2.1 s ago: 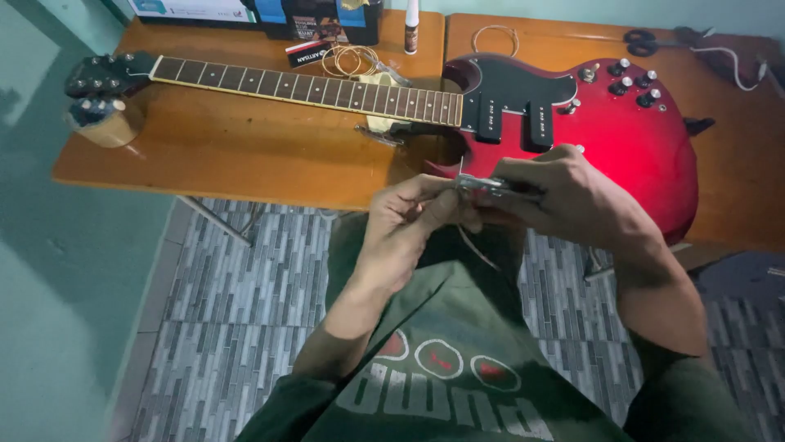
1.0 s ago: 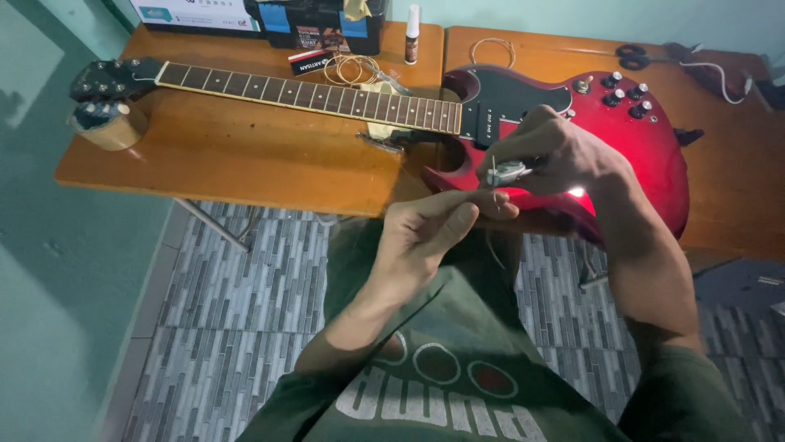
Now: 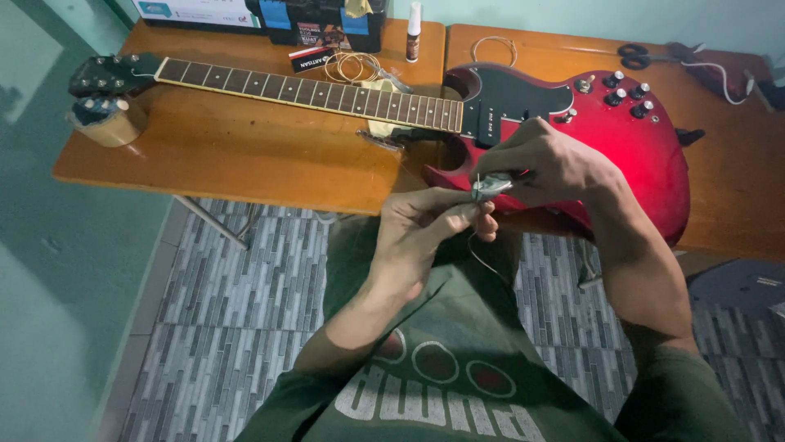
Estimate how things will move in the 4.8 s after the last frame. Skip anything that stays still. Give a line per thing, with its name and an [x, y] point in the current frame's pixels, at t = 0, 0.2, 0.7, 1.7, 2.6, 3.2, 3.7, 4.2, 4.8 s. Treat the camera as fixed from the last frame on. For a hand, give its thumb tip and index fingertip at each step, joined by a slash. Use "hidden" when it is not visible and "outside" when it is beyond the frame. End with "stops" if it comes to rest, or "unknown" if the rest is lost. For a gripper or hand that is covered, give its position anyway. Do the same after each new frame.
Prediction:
metal locking pliers: [497, 184] [497, 185] [495, 179] [502, 181] [498, 181] [502, 170] [508, 173] [515, 172] [518, 178]
thin curved wire: [471, 237] [461, 242] [470, 236] [468, 233] [434, 244] [470, 230] [484, 229] [488, 234] [470, 247]
left hand: [480, 210]/[488, 200] [479, 214]/[484, 203] [480, 205]/[484, 188] [478, 209]/[505, 194] [465, 206]/[484, 215] [471, 206]/[496, 194] [479, 208]/[507, 194] [496, 208]/[486, 187] [487, 203]/[487, 197]
right hand: [492, 188]/[469, 179] [492, 190]/[469, 182] [496, 180]/[477, 173] [497, 188]/[479, 176] [507, 163]/[499, 166] [502, 177]/[486, 167] [503, 183]/[485, 169] [519, 172]/[501, 163] [519, 182]/[502, 173]

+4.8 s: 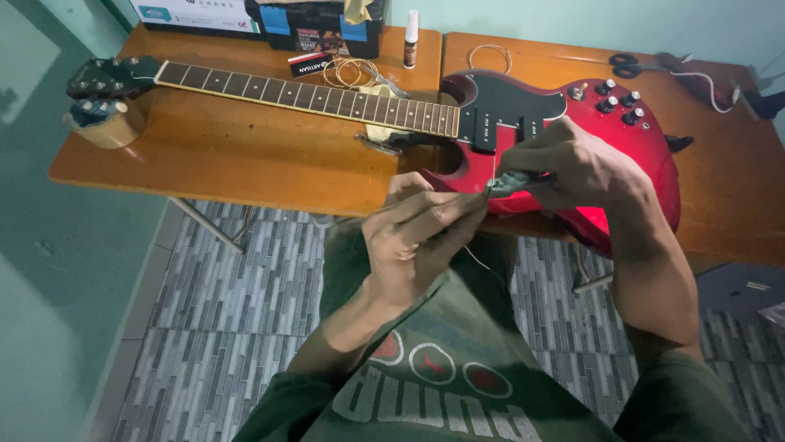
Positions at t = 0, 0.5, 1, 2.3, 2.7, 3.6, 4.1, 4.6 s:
metal locking pliers: [514, 182] [518, 167] [514, 167] [516, 188] [533, 177] [519, 172] [502, 166] [501, 161]
thin curved wire: [467, 248] [472, 241] [476, 234] [460, 280] [466, 264] [477, 232] [469, 253] [461, 221]
left hand: [484, 204]/[485, 198] [493, 205]/[484, 178] [478, 189]/[478, 176] [475, 217]/[480, 213] [490, 224]/[502, 201] [486, 203]/[495, 185] [482, 182]/[471, 174] [474, 186]/[478, 168]
right hand: [515, 185]/[498, 176] [533, 144]/[525, 155] [543, 144]/[536, 161] [555, 138]/[549, 167] [525, 150]/[529, 161] [521, 170]/[543, 176] [524, 156]/[518, 173] [518, 173]/[504, 160]

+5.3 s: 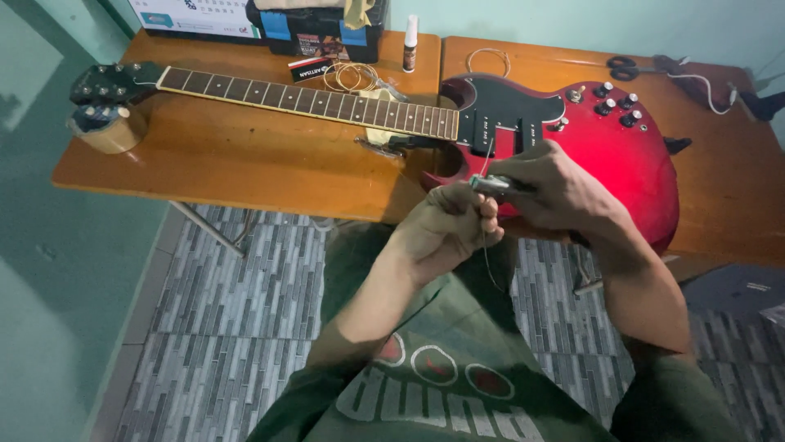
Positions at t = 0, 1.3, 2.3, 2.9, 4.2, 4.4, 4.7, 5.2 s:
metal locking pliers: [500, 187] [511, 167] [500, 177] [504, 173] [498, 184] stops
thin curved wire: [485, 243] [435, 262] [444, 267] [448, 270] [432, 245] [432, 247] [437, 254] [427, 256]
left hand: [480, 215]/[481, 199] [472, 198]/[469, 195] [458, 189]/[449, 212] [460, 193]/[453, 219] [461, 202]/[449, 213] [465, 203]/[452, 210] [471, 204]/[460, 213] [462, 207]/[446, 215]
right hand: [495, 193]/[481, 187] [517, 188]/[513, 172] [509, 192]/[515, 200] [514, 185]/[524, 196] [500, 210]/[493, 203] [500, 209]/[497, 206] [506, 204]/[506, 200] [501, 209]/[493, 199]

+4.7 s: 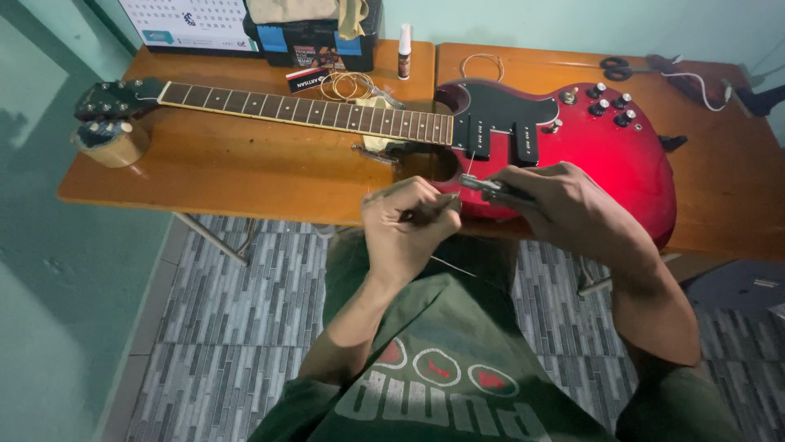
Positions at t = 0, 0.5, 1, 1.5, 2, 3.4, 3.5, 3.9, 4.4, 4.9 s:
metal locking pliers: [491, 188] [489, 185] [489, 180] [487, 177] [488, 195] [499, 178] [498, 180] [495, 190] [485, 207] [492, 189]
thin curved wire: [434, 257] [424, 259] [422, 249] [435, 267] [420, 250] [439, 264] [439, 264] [412, 246] [418, 249] [424, 254]
left hand: [465, 207]/[455, 215] [456, 210]/[441, 218] [453, 205]/[442, 217] [448, 193]/[432, 218] [452, 202]/[441, 215] [465, 223]/[445, 219] [463, 224]/[443, 216] [445, 203]/[435, 210] [456, 208]/[450, 204] [459, 208]/[455, 185]
right hand: [501, 206]/[501, 202] [497, 211]/[488, 201] [490, 204]/[493, 207] [488, 223]/[505, 168] [491, 219]/[483, 217] [498, 199]/[496, 209] [499, 206]/[496, 221] [504, 221]/[496, 220] [487, 225]/[472, 217] [493, 214]/[489, 213]

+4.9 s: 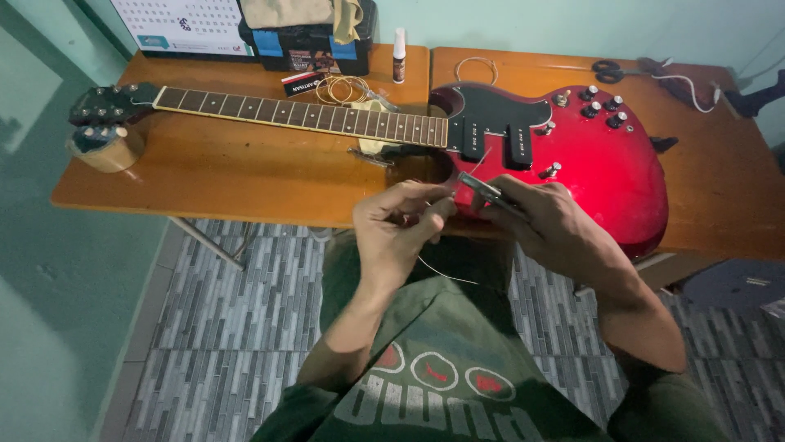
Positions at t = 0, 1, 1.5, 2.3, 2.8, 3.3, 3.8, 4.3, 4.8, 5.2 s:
metal locking pliers: [487, 192] [489, 198] [485, 203] [485, 203] [483, 205] [478, 208] [479, 211] [488, 206] [493, 212] [487, 219]
thin curved wire: [421, 257] [443, 281] [452, 297] [446, 266] [448, 262] [449, 292] [448, 301] [448, 272] [449, 276] [428, 276]
left hand: [455, 210]/[450, 188] [466, 202]/[469, 196] [466, 215]/[470, 214] [474, 218]/[479, 210] [474, 216]/[472, 203] [481, 218]/[457, 237] [475, 221]/[461, 236] [462, 212]/[459, 222] [456, 213]/[471, 215] [470, 241]/[455, 244]
right hand: [488, 216]/[484, 215] [466, 205]/[466, 200] [471, 207]/[456, 195] [470, 202]/[458, 199] [467, 207]/[461, 206] [474, 208]/[456, 200] [465, 216]/[455, 209] [469, 228]/[469, 233] [491, 227]/[479, 223] [482, 236]/[471, 229]

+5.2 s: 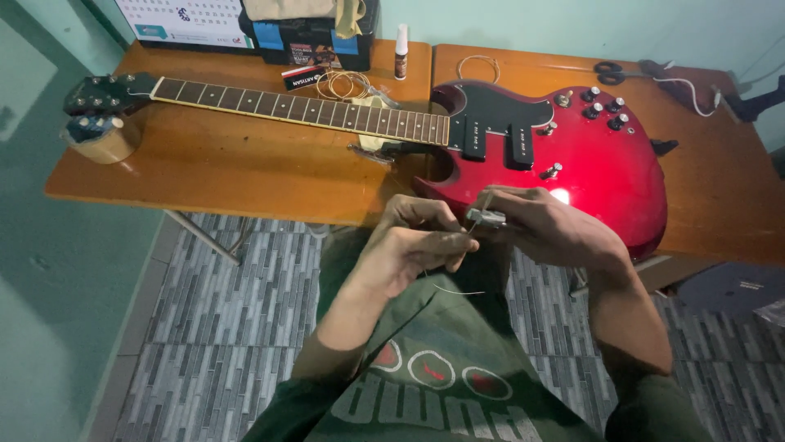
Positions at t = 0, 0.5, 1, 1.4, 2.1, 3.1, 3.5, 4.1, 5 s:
metal locking pliers: [489, 219] [493, 215] [488, 213] [490, 225] [480, 215] [472, 208] [475, 210] [488, 204] [479, 213]
thin curved wire: [429, 275] [436, 269] [425, 269] [442, 286] [425, 266] [439, 286] [425, 274] [428, 258] [425, 272]
left hand: [474, 240]/[458, 243] [475, 234]/[468, 234] [476, 234]/[466, 236] [471, 242]/[455, 245] [458, 226]/[450, 225] [446, 212]/[453, 199] [451, 215]/[464, 211] [455, 213]/[468, 204] [448, 209]/[460, 212]
right hand: [484, 236]/[473, 229] [486, 234]/[477, 227] [482, 220]/[480, 215] [484, 239]/[479, 237] [480, 231]/[475, 220] [481, 221]/[470, 212] [487, 223]/[477, 213] [483, 219]/[476, 216] [474, 228]/[472, 228]

